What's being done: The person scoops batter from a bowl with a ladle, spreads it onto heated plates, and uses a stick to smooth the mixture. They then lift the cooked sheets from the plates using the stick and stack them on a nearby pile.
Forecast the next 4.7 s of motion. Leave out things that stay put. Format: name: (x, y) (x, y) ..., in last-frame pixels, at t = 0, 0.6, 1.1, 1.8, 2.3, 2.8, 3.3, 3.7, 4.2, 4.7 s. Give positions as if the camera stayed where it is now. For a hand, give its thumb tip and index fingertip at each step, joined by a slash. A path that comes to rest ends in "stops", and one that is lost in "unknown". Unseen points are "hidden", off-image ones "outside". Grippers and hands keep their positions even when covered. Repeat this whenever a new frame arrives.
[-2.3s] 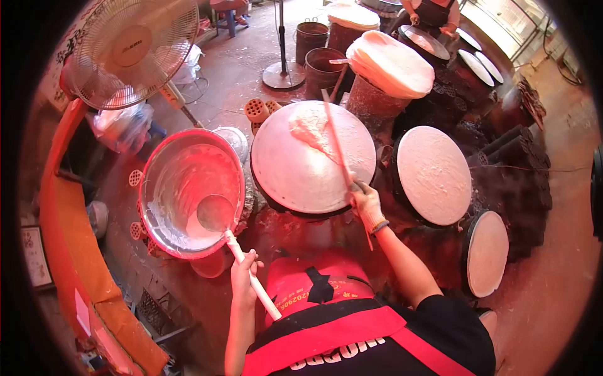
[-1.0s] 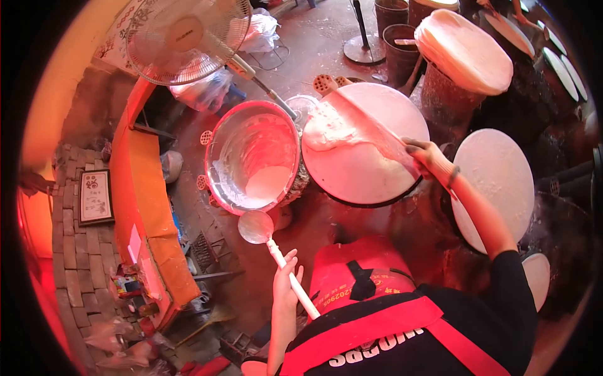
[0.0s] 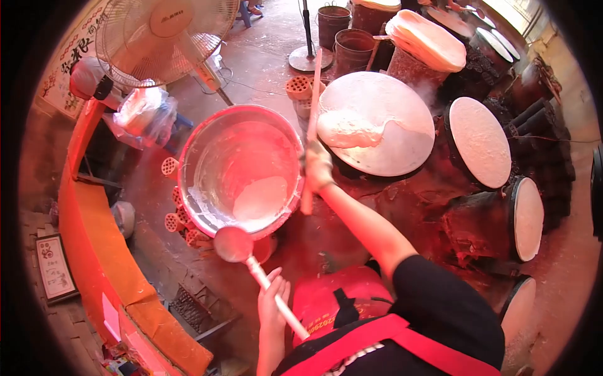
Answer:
metal ladle with white handle: (255, 270) (255, 272) (263, 277) (322, 244) (373, 230) (385, 216) (373, 182) (389, 179) (351, 223) (463, 232)
flat wooden spreading stick: (312, 132) (362, 183) (354, 191) (413, 169) (423, 151) (421, 165) (443, 172) (422, 176) (429, 191) (497, 183)
left hand: (278, 279)/(277, 270) (273, 282)/(272, 272) (284, 285)/(281, 276) (347, 256)/(344, 249) (391, 241)/(389, 238) (393, 228)/(392, 228) (381, 189)/(377, 192) (394, 184)/(395, 188) (357, 232)/(355, 235) (452, 243)/(461, 245)
right hand: (310, 143)/(306, 150) (359, 189)/(361, 184) (357, 183)/(354, 177) (417, 177)/(410, 175) (427, 159)/(420, 156) (427, 176)/(423, 167) (444, 191)/(440, 182) (435, 194)/(428, 187) (429, 214)/(426, 210) (496, 210)/(493, 212)

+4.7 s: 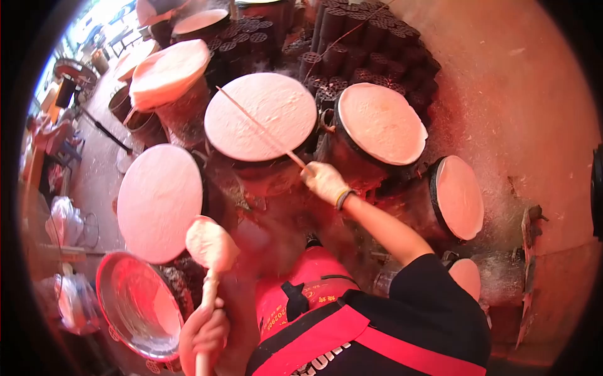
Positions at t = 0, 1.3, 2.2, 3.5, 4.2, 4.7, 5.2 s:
metal ladle with white handle: (209, 287) (158, 173) (144, 147) (421, 102) (358, 130) (331, 133) (336, 147)
flat wooden spreading stick: (283, 148) outside (212, 51) (423, 143) (403, 120) (404, 136) (429, 139)
round cooked sheet: (382, 123) (182, 25) (167, 68) stops
left hand: (200, 309)/(215, 301) (162, 179)/(169, 176) (145, 154)/(151, 153) (424, 108)/(419, 108) (368, 146)/(362, 150) (344, 149)/(344, 152) (351, 157)/(348, 161)
right hand: (304, 173)/(307, 175) outside (207, 74)/(210, 72) (421, 152)/(424, 146) (400, 120)/(397, 123) (403, 143)/(404, 141) (428, 147)/(425, 148)

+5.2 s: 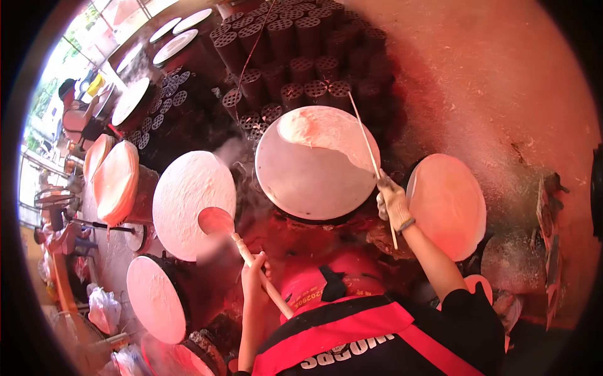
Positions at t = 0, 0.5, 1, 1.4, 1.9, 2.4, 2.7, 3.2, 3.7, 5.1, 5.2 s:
metal ladle with white handle: (243, 250) (268, 261) (275, 277) (268, 264) (230, 276) (202, 305) (208, 301) (236, 295) (274, 285) (266, 248) (267, 225)
flat wooden spreading stick: (375, 169) (382, 164) (349, 146) (375, 189) (338, 228) (265, 212) (302, 227) (336, 225) (370, 204) (336, 231) (347, 245)
left hand: (263, 254)/(262, 258) (291, 263)/(287, 257) (300, 280)/(291, 271) (289, 272)/(285, 262) (245, 290)/(246, 280) (218, 317)/(216, 306) (225, 317)/(225, 308) (252, 310)/(253, 299) (294, 299)/(293, 291) (273, 257)/(271, 260) (275, 235)/(272, 238)
right hand: (374, 183)/(373, 183) (383, 169)/(376, 167) (362, 158)/(357, 161) (384, 202)/(376, 196) (335, 259)/(324, 249) (264, 223)/(262, 221) (297, 236)/(296, 233) (335, 240)/(333, 240) (381, 215)/(373, 214) (344, 248)/(343, 235) (346, 259)/(347, 246)

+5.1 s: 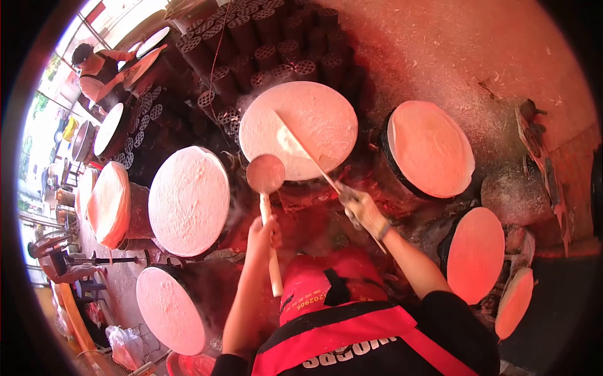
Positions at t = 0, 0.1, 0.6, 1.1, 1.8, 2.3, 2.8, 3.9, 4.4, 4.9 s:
metal ladle with white handle: (266, 209) (262, 189) (255, 175) (249, 243) (355, 205) (403, 193) (452, 272) outside outside (230, 375)
flat wooden spreading stick: (330, 180) (343, 191) (343, 185) (335, 181) (396, 102) (588, 255) (521, 341) (253, 351) outside outside
round cooked sheet: (431, 149) (431, 149) (431, 149) (431, 149) (437, 147) (556, 210) (523, 296) hidden hidden hidden
left hand: (275, 217)/(273, 221) (272, 197)/(270, 201) (261, 179)/(264, 182) (258, 248)/(258, 254) (356, 216)/(361, 215) (402, 198)/(402, 200) (451, 271)/(455, 274) outside outside outside
right hand: (341, 195)/(337, 184) (346, 205)/(344, 194) (335, 186)/(333, 182) (340, 204)/(341, 192) (410, 125)/(412, 127) (590, 241)/(587, 238) (523, 332)/(519, 331) (302, 356)/(286, 357) outside outside

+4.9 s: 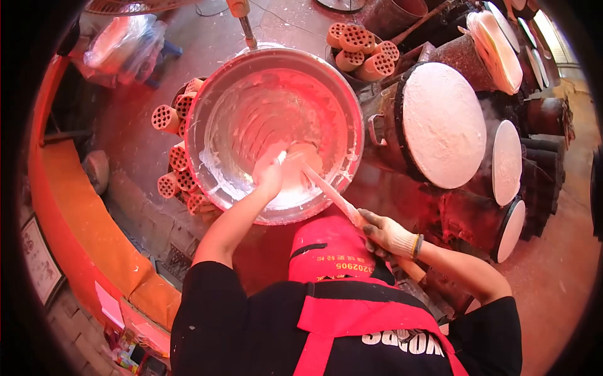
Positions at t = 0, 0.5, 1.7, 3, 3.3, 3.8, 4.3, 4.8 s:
metal ladle with white handle: (279, 162) (289, 206) (360, 258) (483, 322) (503, 326) (507, 289) (510, 278) (505, 276)
flat wooden spreading stick: (356, 218) (361, 233) (445, 247) (465, 327) (472, 318) (480, 314) (478, 313) (475, 321)
left hand: (283, 182)/(282, 179) (294, 219)/(293, 218) (354, 263)/(342, 275) (481, 323)/(484, 321) (502, 326)/(501, 325) (503, 291)/(504, 290) (506, 281)/(505, 280) (499, 282)/(499, 281)
right hand: (366, 230)/(361, 214) (400, 260)/(388, 238) (448, 280)/(461, 277) (462, 328)/(462, 328) (472, 316)/(471, 318) (480, 312)/(478, 312) (479, 314)/(476, 313) (475, 319)/(473, 318)

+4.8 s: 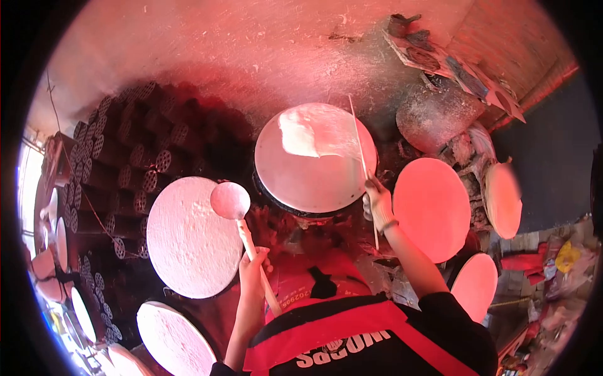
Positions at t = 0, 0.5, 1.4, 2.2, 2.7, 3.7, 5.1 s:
metal ladle with white handle: (246, 239) (260, 249) (289, 277) (261, 277) (219, 321) (268, 298) (316, 265)
flat wooden spreading stick: (365, 171) (368, 157) (344, 137) (366, 228) (264, 198) (343, 216) (371, 194)
left hand: (264, 250)/(264, 250) (282, 256)/(280, 253) (311, 279)/(302, 276) (279, 291)/(278, 286) (241, 334)/(232, 322) (287, 312)/(288, 306) (323, 275)/(323, 271)
right hand: (363, 185)/(362, 178) (370, 170)/(365, 164) (365, 154)/(358, 152) (379, 245)/(373, 236) (263, 205)/(262, 196) (347, 228)/(341, 228) (375, 198)/(371, 193)

